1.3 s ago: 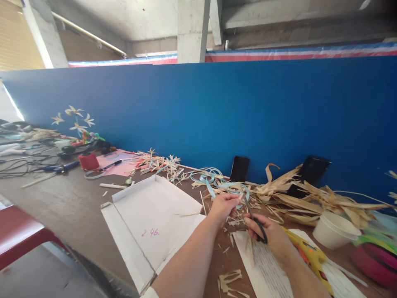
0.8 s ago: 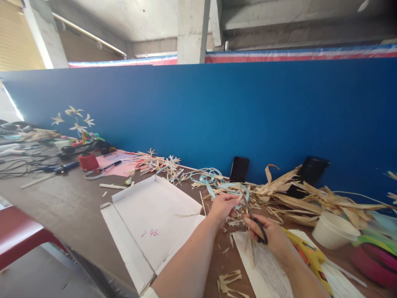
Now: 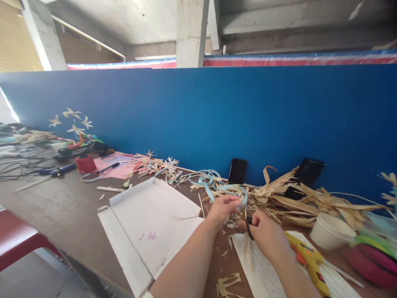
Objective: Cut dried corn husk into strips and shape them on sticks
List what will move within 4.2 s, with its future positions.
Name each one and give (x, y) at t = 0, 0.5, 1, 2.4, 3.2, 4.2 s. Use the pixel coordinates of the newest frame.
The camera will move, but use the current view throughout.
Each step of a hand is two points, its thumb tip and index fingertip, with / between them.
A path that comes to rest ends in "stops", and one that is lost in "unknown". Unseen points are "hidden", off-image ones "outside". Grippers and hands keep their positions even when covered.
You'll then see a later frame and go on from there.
black-handled scissors: (249, 223) (244, 220) (225, 209) stops
thin wooden stick: (250, 244) (250, 244) (250, 244) (272, 205) (270, 209) (300, 212)
small corn husk strip: (240, 200) hidden hidden (248, 210) (254, 217) (257, 213)
left hand: (241, 200)/(239, 200) (240, 201)/(244, 202) (219, 196)/(222, 195) (247, 209)/(246, 210) (255, 217)/(250, 219) (255, 216)/(256, 215)
right hand: (244, 222)/(255, 228) (250, 221)/(247, 223) (260, 212)/(257, 216) (264, 221)/(257, 217) (259, 223)/(257, 214) (268, 220)/(275, 233)

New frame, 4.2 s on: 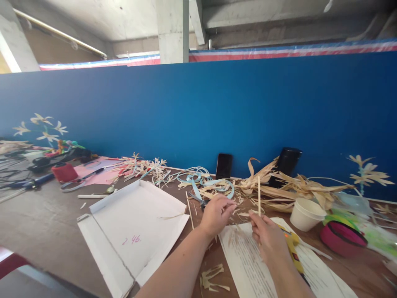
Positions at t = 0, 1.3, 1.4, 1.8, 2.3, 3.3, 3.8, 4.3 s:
thin wooden stick: (259, 199) (235, 198) (234, 197) (231, 202) (230, 203) stops
small corn husk strip: (238, 204) (238, 204) (237, 204) (238, 210) (237, 212) (239, 205) (240, 207) (237, 214)
left hand: (236, 207)/(237, 207) (234, 205)/(234, 209) (234, 204)/(233, 209) (238, 210)/(236, 212) (238, 210)/(236, 213) stops

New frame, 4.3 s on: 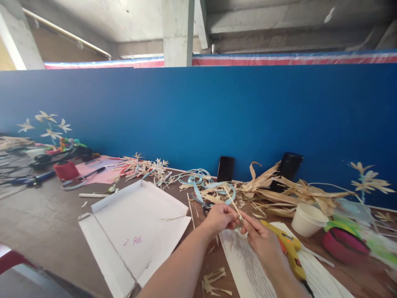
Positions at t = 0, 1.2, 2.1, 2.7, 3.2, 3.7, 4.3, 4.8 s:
thin wooden stick: (234, 205) (266, 200) hidden (253, 203) (242, 202) (241, 204) (240, 204) (238, 205)
small corn husk strip: hidden hidden hidden (235, 208) (241, 209) (242, 211) (242, 213) (243, 215)
left hand: (242, 214)/(237, 218) (237, 222)/(233, 225) (240, 225)/(233, 226) (231, 207)/(231, 211) (238, 207)/(238, 211) (241, 212)/(240, 214) (242, 214)/(241, 216) (240, 216)/(241, 219)
right hand: (244, 219)/(241, 212) (267, 214)/(268, 205) unknown

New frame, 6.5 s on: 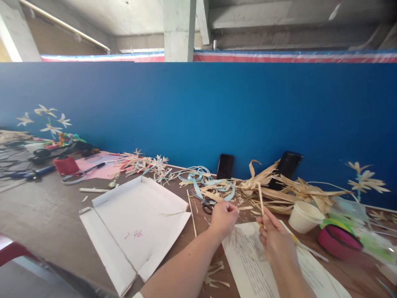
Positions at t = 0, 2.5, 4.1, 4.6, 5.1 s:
black-handled scissors: (207, 204) (207, 204) (213, 192) (230, 189) (233, 191)
left hand: (235, 211)/(237, 216) (232, 209)/(234, 211) (201, 187)/(202, 187) (208, 190)/(209, 191) (213, 194)/(214, 195)
right hand: (261, 214)/(263, 207) (262, 216)/(264, 207) (213, 189)/(212, 188) (225, 188)/(226, 186) (224, 191)/(229, 186)

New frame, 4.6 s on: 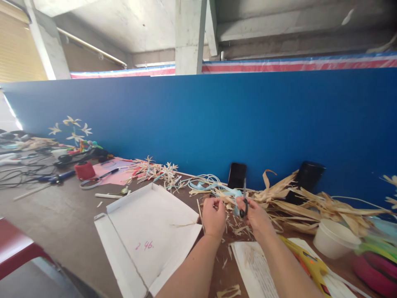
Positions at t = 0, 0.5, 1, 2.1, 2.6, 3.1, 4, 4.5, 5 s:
black-handled scissors: (244, 201) (248, 203) (249, 207) (245, 232) (245, 232) stops
left hand: (220, 201)/(221, 202) (226, 206)/(227, 207) (236, 208)/(235, 203) (231, 205)/(230, 211) (232, 206)/(231, 212) (233, 207)/(232, 213) stops
right hand: (239, 200)/(239, 197) (238, 204)/(243, 198) (241, 207)/(245, 200) (237, 226)/(236, 223) (236, 227)/(236, 224) (238, 225)/(238, 223) stops

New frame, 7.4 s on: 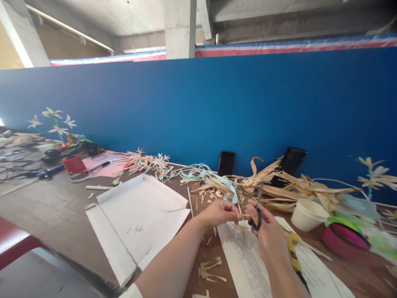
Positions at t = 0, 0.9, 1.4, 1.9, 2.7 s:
black-handled scissors: hidden (272, 209) (272, 210) (251, 218) (260, 212)
left hand: (243, 216)/(239, 219) (232, 224)/(230, 222) (232, 221)/(231, 220) (230, 204)/(228, 205) (236, 207)/(234, 211)

